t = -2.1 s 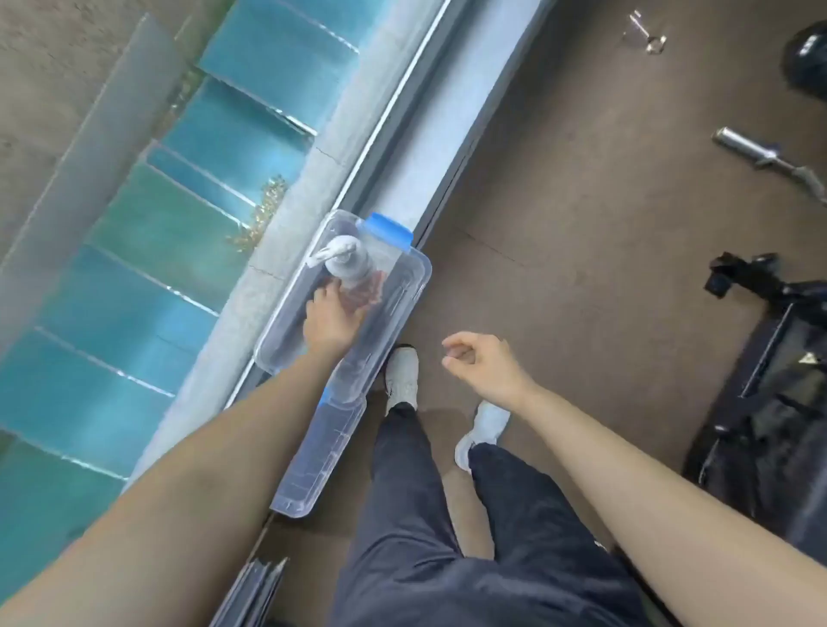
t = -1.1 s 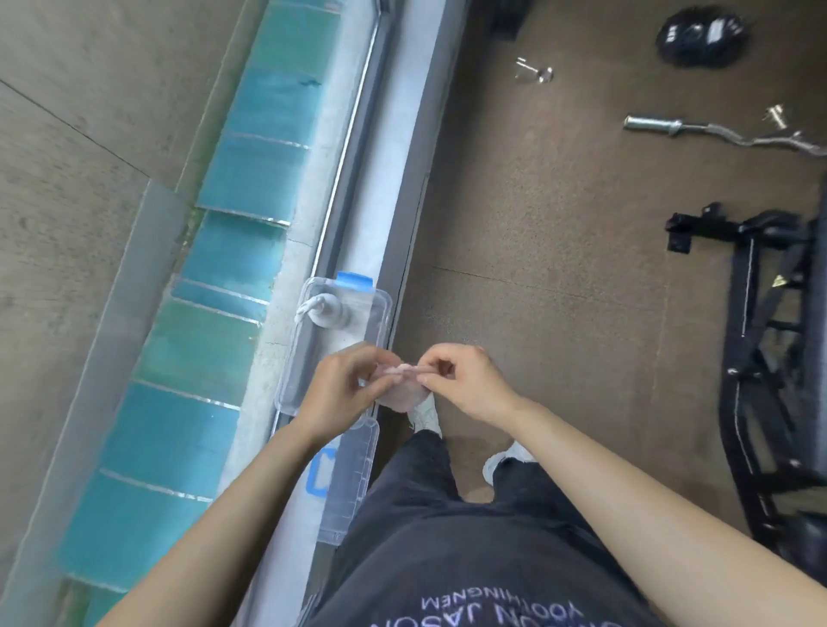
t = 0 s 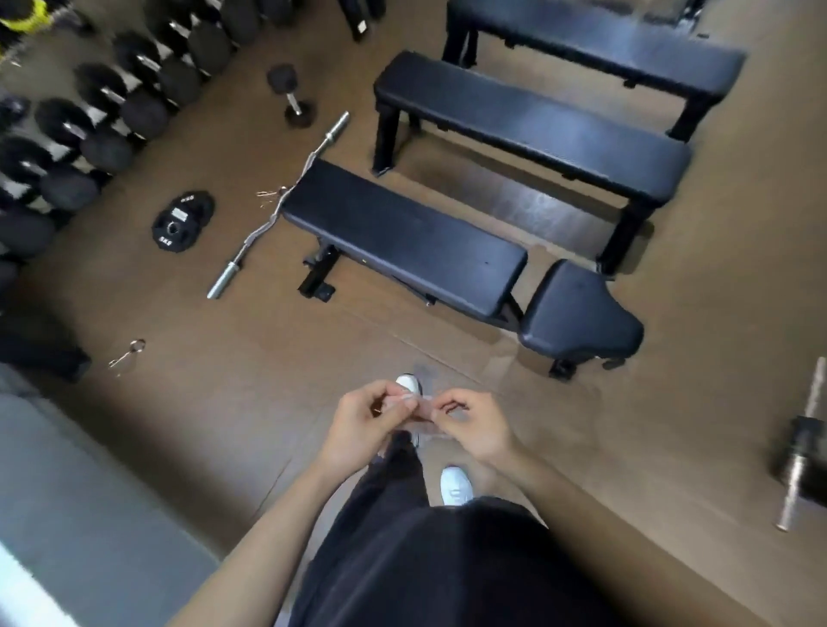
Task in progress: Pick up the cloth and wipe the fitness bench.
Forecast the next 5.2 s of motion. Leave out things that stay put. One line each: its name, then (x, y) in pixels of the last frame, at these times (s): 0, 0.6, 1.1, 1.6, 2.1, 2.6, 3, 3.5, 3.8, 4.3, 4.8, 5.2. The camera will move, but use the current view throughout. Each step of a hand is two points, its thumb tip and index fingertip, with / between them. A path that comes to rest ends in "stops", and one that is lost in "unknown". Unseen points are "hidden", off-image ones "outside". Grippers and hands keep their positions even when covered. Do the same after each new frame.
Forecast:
pink and white striped cloth: (421, 414) (501, 275) (584, 285) (590, 301) (576, 316) (579, 282) (571, 305) (603, 315) (607, 314) (611, 315) (587, 280) (549, 270)
left hand: (410, 401)/(410, 410) (500, 253)/(499, 254) (553, 268)/(553, 266) (558, 307)/(557, 307) (535, 322)/(532, 302) (525, 323)/(527, 310) (527, 320)/(528, 314) (534, 325)/(526, 313) (537, 331)/(527, 316) (538, 331)/(527, 315) (533, 330)/(527, 314) (536, 293)/(533, 285)
right hand: (433, 420)/(428, 414) (505, 303)/(507, 303) (610, 310)/(611, 317) (616, 342)/(613, 339) (546, 326)/(551, 302) (554, 283)/(559, 265) (541, 312)/(548, 291) (578, 321)/(591, 299) (609, 309)/(616, 303) (618, 312)/(614, 303) (583, 272)/(578, 271) (550, 269)/(545, 263)

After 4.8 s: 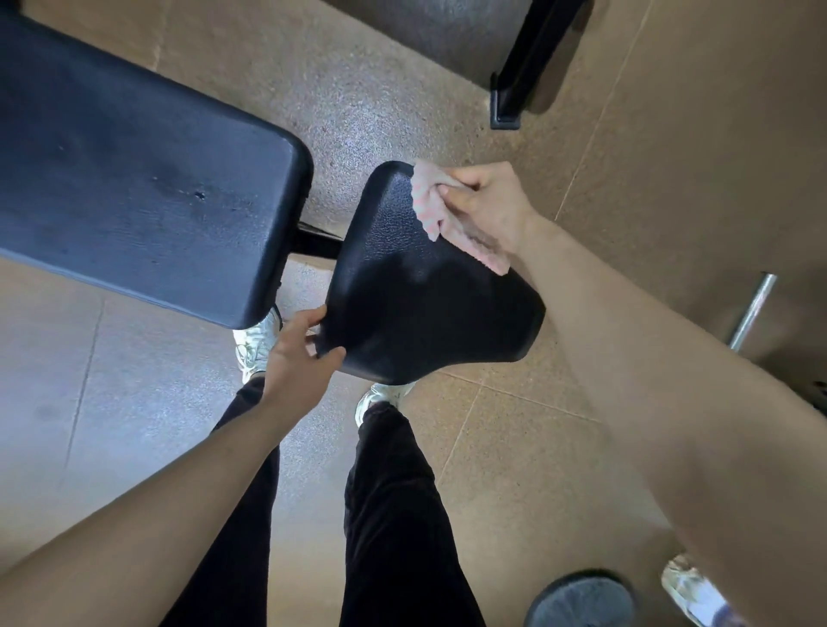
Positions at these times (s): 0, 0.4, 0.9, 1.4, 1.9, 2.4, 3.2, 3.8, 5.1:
pink and white striped cloth: (448, 213) (367, 195) (421, 193) (395, 212) (343, 316) (343, 355) (356, 363) (473, 366) (358, 300)
left hand: (340, 348)/(327, 309) (329, 278)/(325, 249) (417, 192)/(429, 149) (375, 222)/(367, 181) (334, 324)/(323, 310) (338, 373)/(332, 370) (325, 347)/(333, 318) (354, 367)/(342, 315) (353, 344)/(342, 295)
right hand: (439, 196)/(432, 190) (367, 194)/(358, 173) (447, 201)/(445, 148) (447, 277)/(472, 217) (451, 295)/(473, 249) (449, 367)/(464, 354) (377, 380)/(371, 375) (499, 358)/(490, 352) (384, 312)/(368, 326)

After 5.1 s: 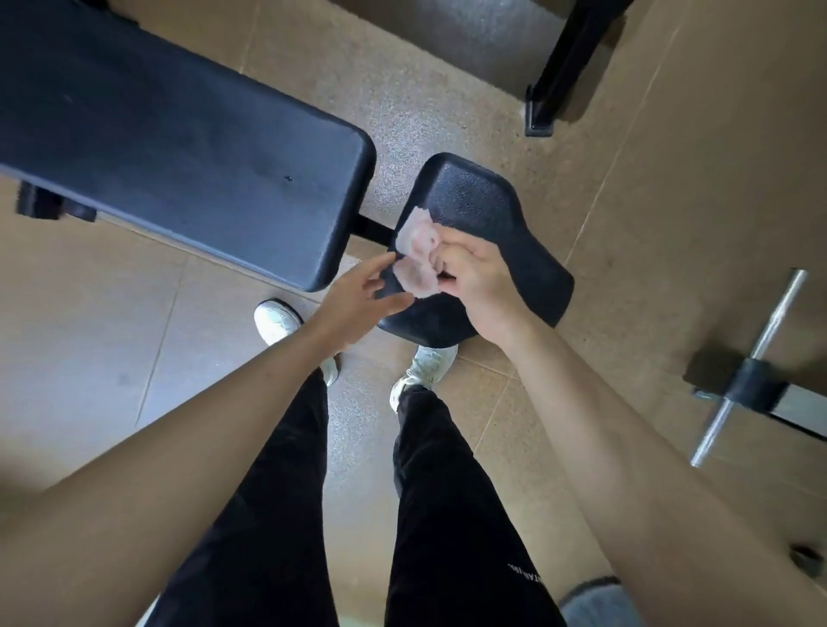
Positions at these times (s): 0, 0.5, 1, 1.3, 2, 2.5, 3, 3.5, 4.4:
pink and white striped cloth: (419, 252) (282, 227) (274, 186) (283, 200) (298, 147) (249, 197) (215, 127) (153, 134) (71, 126)
left hand: (408, 296)/(399, 258) (261, 264)/(261, 270) (214, 227)/(220, 212) (211, 251)/(196, 213) (218, 260)/(200, 215) (160, 251)/(140, 207) (149, 245)/(138, 204) (50, 182)/(23, 140) outside
right hand: (439, 262)/(426, 273) (304, 221)/(295, 205) (311, 222)/(309, 197) (292, 234)/(297, 201) (269, 186)/(274, 134) (230, 249)/(212, 206) (181, 171)/(190, 118) (137, 183)/(118, 138) (58, 179)/(36, 137)

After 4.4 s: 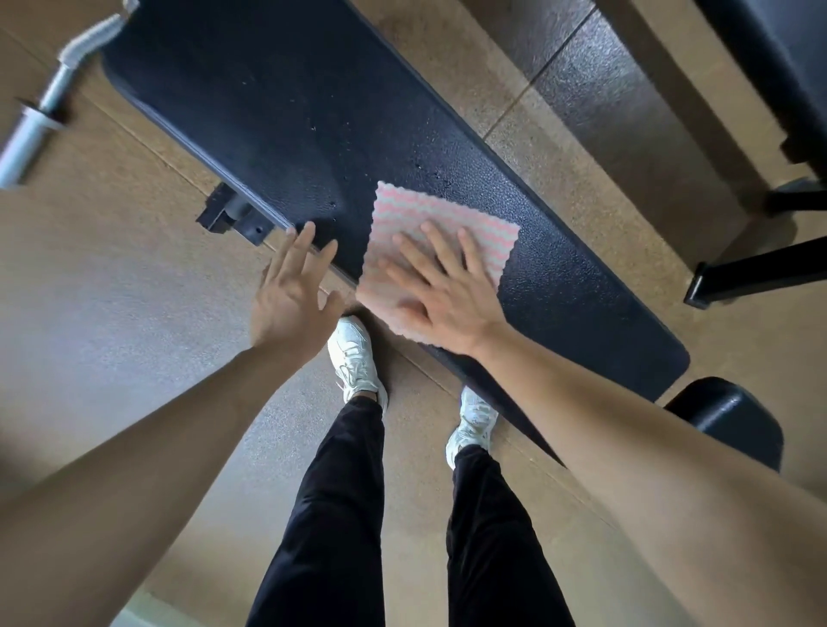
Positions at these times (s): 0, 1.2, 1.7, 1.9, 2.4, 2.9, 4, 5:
pink and white striped cloth: (435, 261) (375, 92) (293, 106) (282, 116) outside (168, 48) outside (333, 26)
left hand: (332, 291)/(329, 243) (239, 201)/(217, 141) (207, 184)/(202, 123) (165, 146)/(157, 104) (155, 149)/(137, 86) (40, 98)/(52, 82) outside (383, 33)/(366, 44)
right hand: (399, 305)/(389, 255) (350, 116)/(361, 61) (238, 180)/(224, 119) (236, 197)/(208, 143) outside (126, 123)/(84, 61) (321, 162)/(362, 86) (394, 289)/(435, 256)

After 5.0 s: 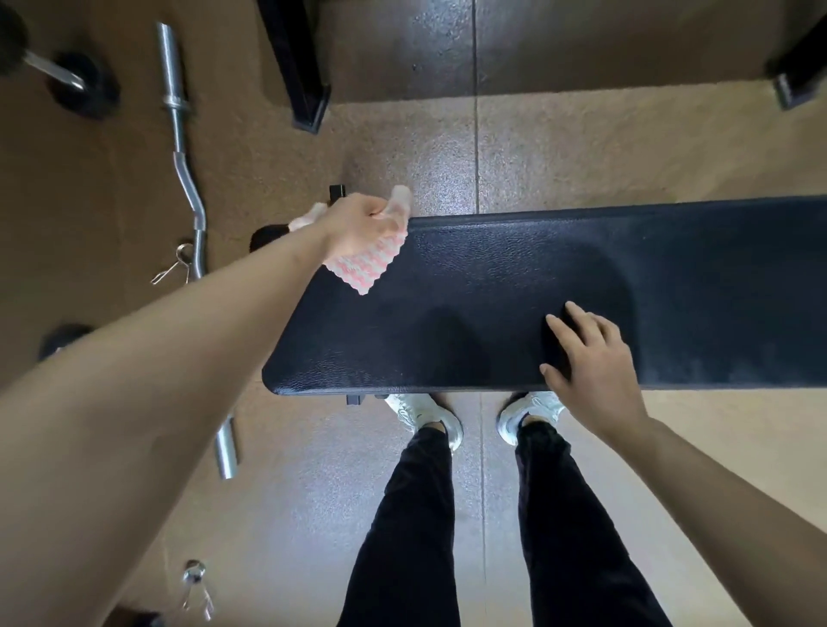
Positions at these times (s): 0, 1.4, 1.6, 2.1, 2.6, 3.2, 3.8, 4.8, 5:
pink and white striped cloth: (366, 248) (737, 207) (787, 206) outside outside outside (743, 400) (516, 405) (460, 405)
left hand: (397, 222)/(390, 236) (792, 200)/(806, 193) outside outside outside (743, 362)/(772, 319) (693, 362)/(712, 332) (411, 402)/(405, 359) (369, 412)/(354, 369)
right hand: (547, 371)/(556, 321) (745, 415)/(778, 379) (743, 415)/(778, 378) outside outside outside (745, 397)/(755, 408) (530, 403)/(533, 409) (476, 398)/(476, 410)

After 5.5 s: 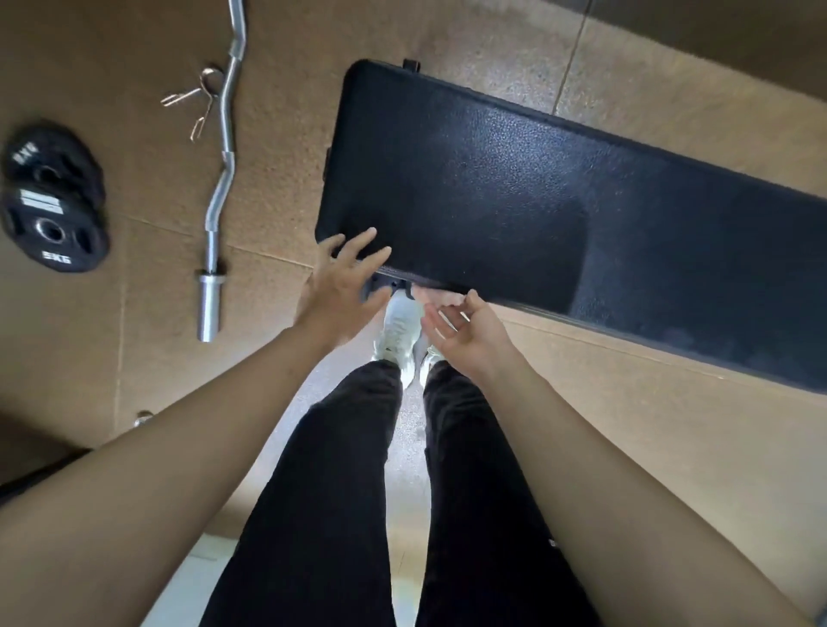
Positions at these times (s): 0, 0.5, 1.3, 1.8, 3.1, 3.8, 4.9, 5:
pink and white striped cloth: (439, 299) (344, 271) (124, 87) outside outside outside outside outside
left hand: (386, 291)/(382, 250) (330, 265)/(336, 270) (134, 94)/(124, 68) outside unknown
right hand: (465, 292)/(454, 306) (341, 273)/(331, 274) (333, 228)/(372, 208) outside outside outside outside outside

